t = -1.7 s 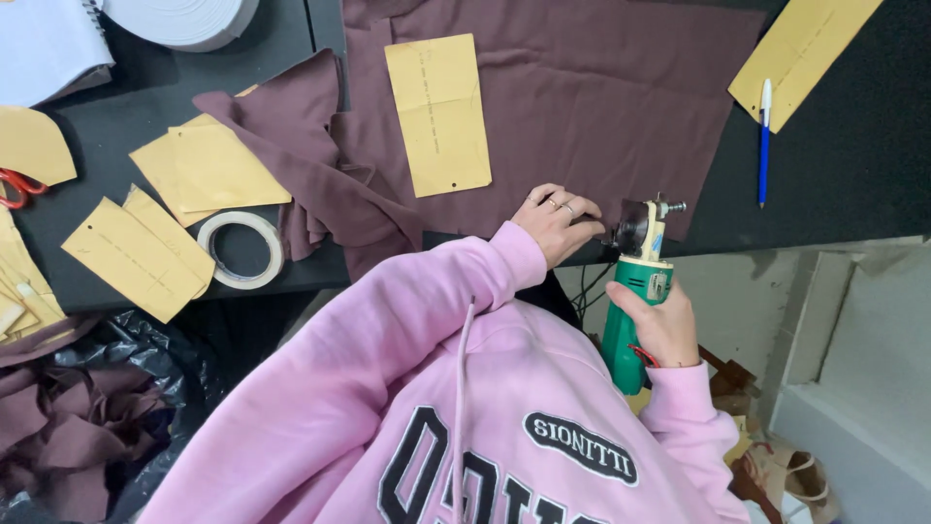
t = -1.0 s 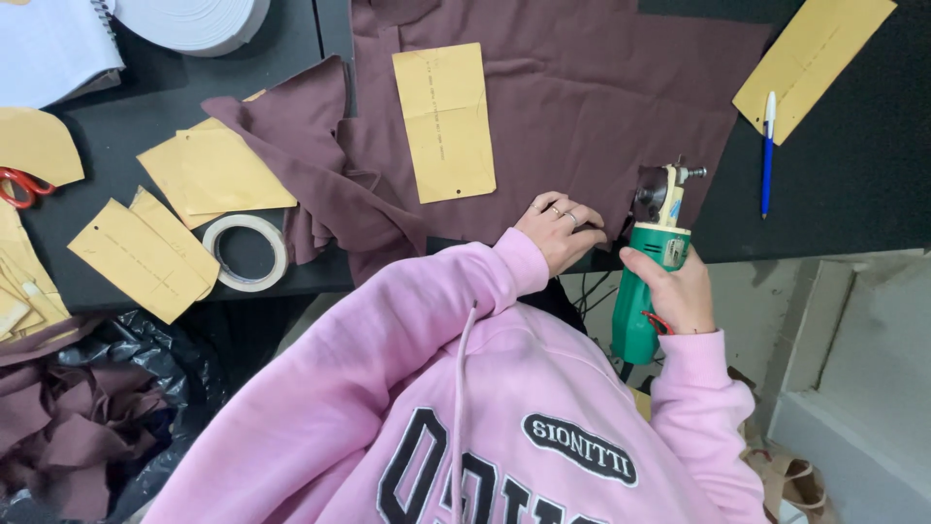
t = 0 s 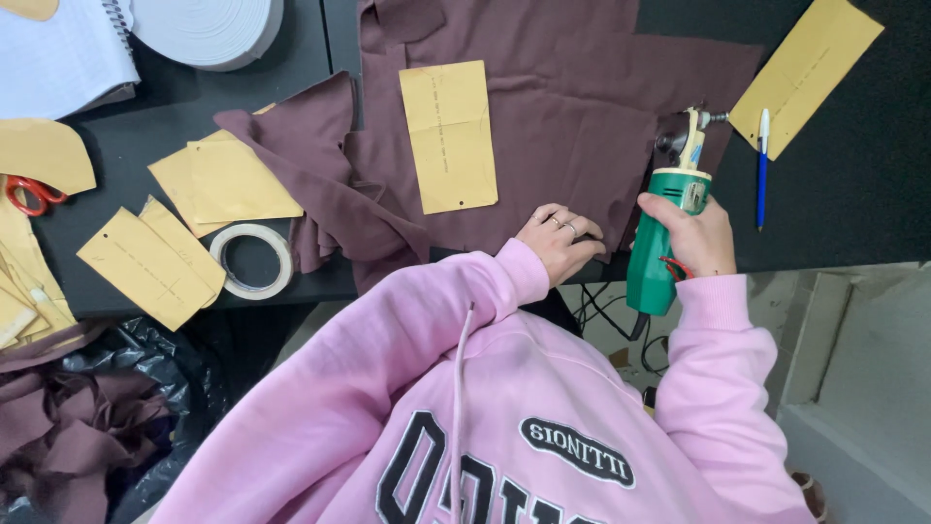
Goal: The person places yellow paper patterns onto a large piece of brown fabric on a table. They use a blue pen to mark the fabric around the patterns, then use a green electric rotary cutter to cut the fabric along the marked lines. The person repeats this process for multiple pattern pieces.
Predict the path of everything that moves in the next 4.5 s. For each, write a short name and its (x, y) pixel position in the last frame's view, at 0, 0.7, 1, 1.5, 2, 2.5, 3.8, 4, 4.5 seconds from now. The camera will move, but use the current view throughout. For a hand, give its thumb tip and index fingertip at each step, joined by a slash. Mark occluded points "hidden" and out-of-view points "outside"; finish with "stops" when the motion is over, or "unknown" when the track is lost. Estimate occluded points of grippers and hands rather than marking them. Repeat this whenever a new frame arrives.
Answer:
green electric rotary cutter: (671, 213) (667, 222) (700, 298) (743, 163) (725, 117) (675, 101) (819, 174) (887, 174) (913, 145)
large brown fabric: (550, 138) (527, 126) (499, 98) (446, 109) (437, 109) (433, 111) (419, 98) (420, 97) (534, 117)
rectangular brown fabric piece: hidden hidden hidden hidden hidden hidden (581, 148) (579, 153) (591, 130)
left hand: (584, 256)/(598, 249) (585, 216)/(599, 196) (564, 167)/(580, 132) (601, 173)/(615, 155) (611, 178)/(628, 153) (612, 174)/(626, 152) (561, 169)/(557, 120) (564, 158)/(538, 112) (580, 141)/(562, 107)
right hand: (646, 199)/(657, 195) (642, 224)/(657, 202) (680, 307)/(690, 259) (735, 194)/(753, 143) (747, 158)/(742, 96) (706, 139)/(699, 78) (786, 208)/(821, 147) (831, 198)/(919, 165) (846, 171)/outside

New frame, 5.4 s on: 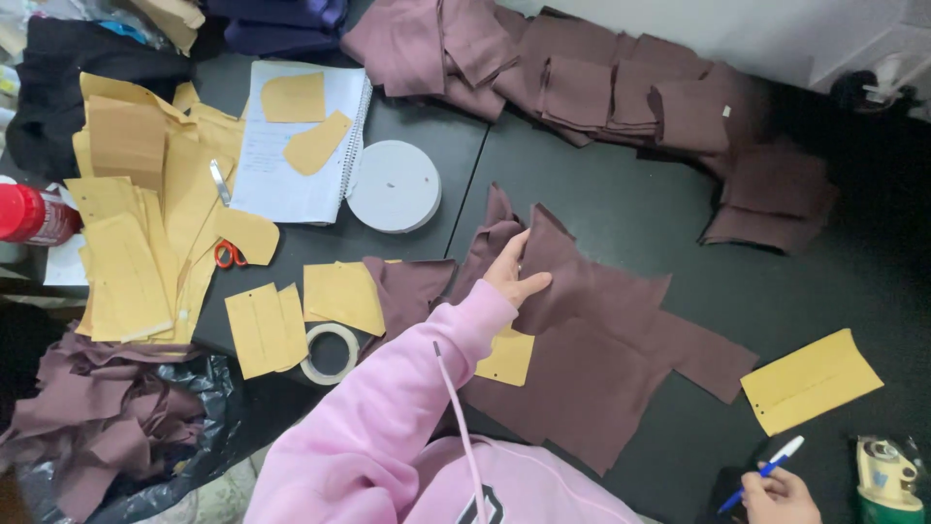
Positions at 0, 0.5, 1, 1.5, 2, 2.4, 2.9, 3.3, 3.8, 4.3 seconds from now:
green electric rotary cutter: (887, 492) (887, 492) (887, 492) (887, 492) (887, 492) (863, 470) outside (527, 475) (523, 461) (533, 437)
blue pen with white cap: (761, 475) (796, 485) (802, 464) (798, 467) (716, 452) stops
large brown fabric: (575, 357) (575, 357) (575, 357) (575, 357) (575, 357) (542, 313) (550, 335) (555, 340) (561, 343) (565, 345)
rectangular brown fabric piece: (553, 269) (563, 248) (543, 237) (586, 197) (595, 95) (595, 95) hidden hidden hidden hidden
left hand: (549, 278)/(539, 229) (556, 258)/(546, 210) (538, 247)/(523, 200) (577, 202)/(564, 148) (570, 212)/(558, 163) (531, 390)/(529, 385) (524, 423)/(530, 401) (516, 429)/(528, 408) (513, 420)/(529, 416) (513, 420)/(529, 419)
right hand: (749, 473)/(764, 475) (776, 470)/(776, 486) (787, 454)/(788, 462) (780, 454)/(784, 456) (773, 477)/(795, 477) (832, 493)/(899, 500) outside (514, 497)/(523, 502) (523, 470)/(527, 477) (535, 445)/(539, 455)

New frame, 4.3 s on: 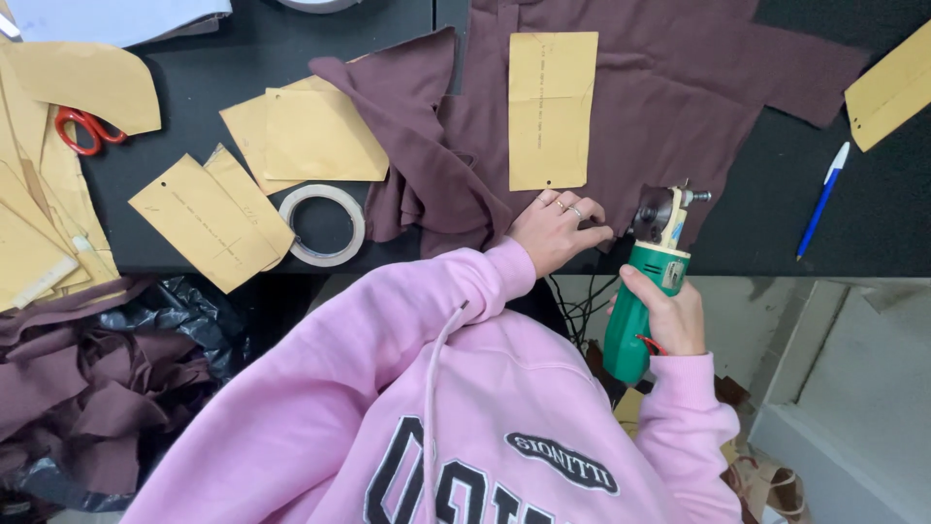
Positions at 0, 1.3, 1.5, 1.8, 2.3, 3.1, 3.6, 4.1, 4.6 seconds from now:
green electric rotary cutter: (649, 281) (686, 196) (697, 185) (705, 207) (908, 223) outside (911, 22) (866, 6) outside
large brown fabric: (633, 116) (625, 116) (627, 117) (624, 109) (674, 44) (647, 34) (646, 29) (645, 30) (634, 33)
left hand: (586, 241)/(606, 234) (581, 242)/(604, 237) (581, 245)/(604, 240) (582, 237)/(605, 233) (722, 167)/(732, 159) (750, 128)/(779, 92) (754, 124)/(780, 92) (745, 130)/(776, 99) (685, 190)/(717, 143)
right hand: (628, 270)/(628, 274) (667, 178)/(663, 190) (674, 168)/(669, 180) (670, 213)/(668, 210) (853, 243)/(850, 212) (911, 103)/(885, 58) (886, 77)/(856, 27) (843, 60)/(820, 11) (911, 88)/(897, 50)

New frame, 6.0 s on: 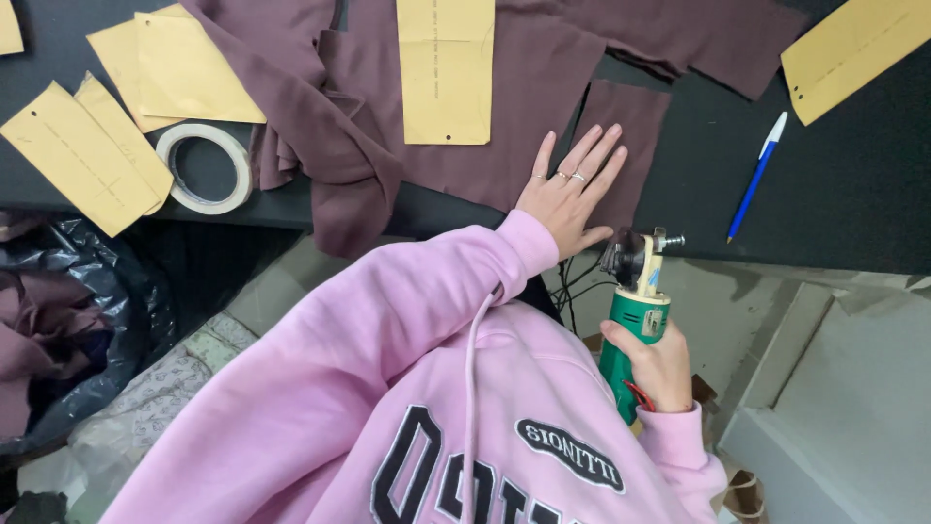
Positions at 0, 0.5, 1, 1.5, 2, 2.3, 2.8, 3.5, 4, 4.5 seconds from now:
green electric rotary cutter: (636, 320) (635, 317) (637, 308) (640, 292) (646, 272) (648, 259) (653, 240) (656, 216) (657, 203) (670, 178)
left hand: (605, 235)/(624, 147) (604, 231)/(623, 141) (599, 234)/(624, 140) (598, 234)/(622, 140) (596, 234)/(621, 140) (594, 234)/(620, 141) (595, 233)/(619, 140) (610, 171)/(622, 120) (596, 176)/(626, 88) (600, 175)/(630, 83)
right hand: (609, 325)/(618, 321) (610, 325)/(621, 322) (612, 315)/(623, 312) (615, 297)/(623, 296) (620, 276)/(623, 278) (622, 262)/(626, 263) (628, 243)/(630, 239) (630, 219)/(636, 213) (630, 203)/(637, 206) (641, 179)/(646, 183)

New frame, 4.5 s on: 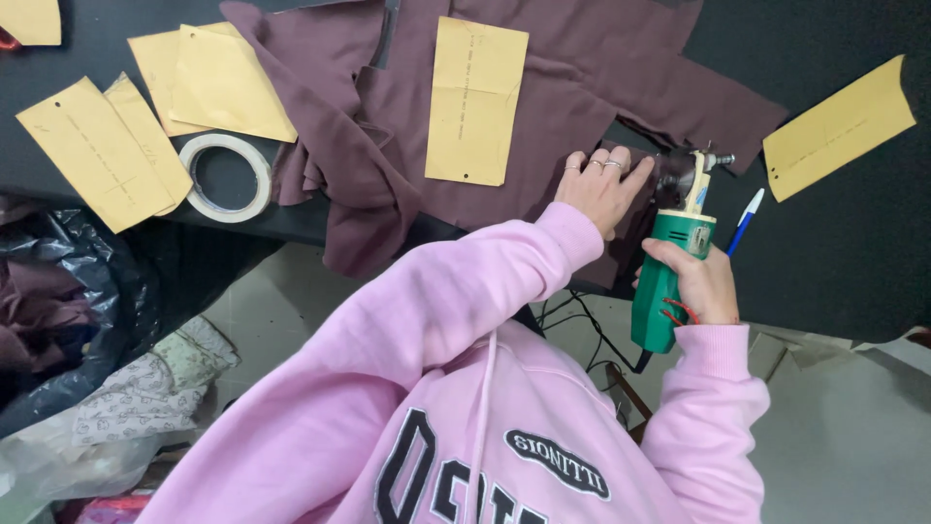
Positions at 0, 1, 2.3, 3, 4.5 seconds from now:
green electric rotary cutter: (676, 247) (842, 418) (859, 346) (895, 361) hidden
blue pen with white cap: (740, 233) (740, 233) (740, 233) (740, 233) (731, 171)
rectangular brown fabric piece: (618, 211) (603, 209) outside outside outside
left hand: (607, 232)/(648, 156) (609, 192)/(639, 135) outside (741, 27)/outside (154, 232)/(138, 229)
right hand: (650, 244)/(653, 248) (762, 366)/(788, 348) (775, 323)/(837, 348) (793, 325)/(867, 356) (712, 202)/(735, 194)

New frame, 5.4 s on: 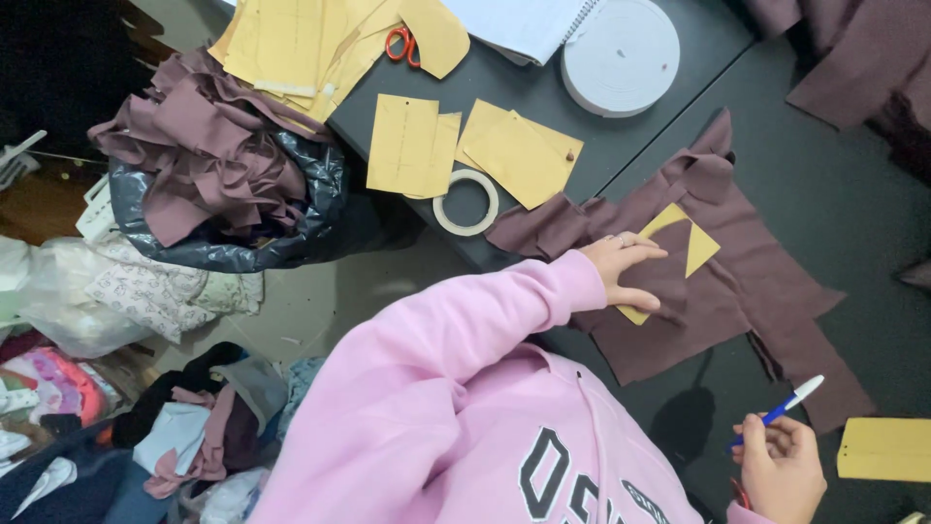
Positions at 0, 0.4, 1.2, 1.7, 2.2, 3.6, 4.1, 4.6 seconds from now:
blue pen with white cap: (778, 412) (772, 402) (733, 486) (799, 473) (815, 452) (851, 452) (875, 502) (813, 429)
narrow curved yellow paper pattern: outside outside outside (848, 408) (820, 402) (868, 347) stops
wide curved yellow paper pattern: (436, 35) (436, 35) (436, 35) (436, 35) (436, 35) outside (580, 32) (816, 389)
left hand: (644, 289)/(657, 248) (524, 185)/(563, 152) outside (809, 374)/(823, 386) (801, 382)/(833, 381) (459, 47)/outside (509, 51)/outside (789, 359)/(801, 354)
right hand: (753, 420)/(764, 427) (749, 409)/(758, 416) (742, 484)/(742, 484) (838, 459)/(830, 455) (830, 434)/(846, 438) (831, 427)/(856, 433) (877, 479)/(904, 485) (823, 418)/(832, 420)

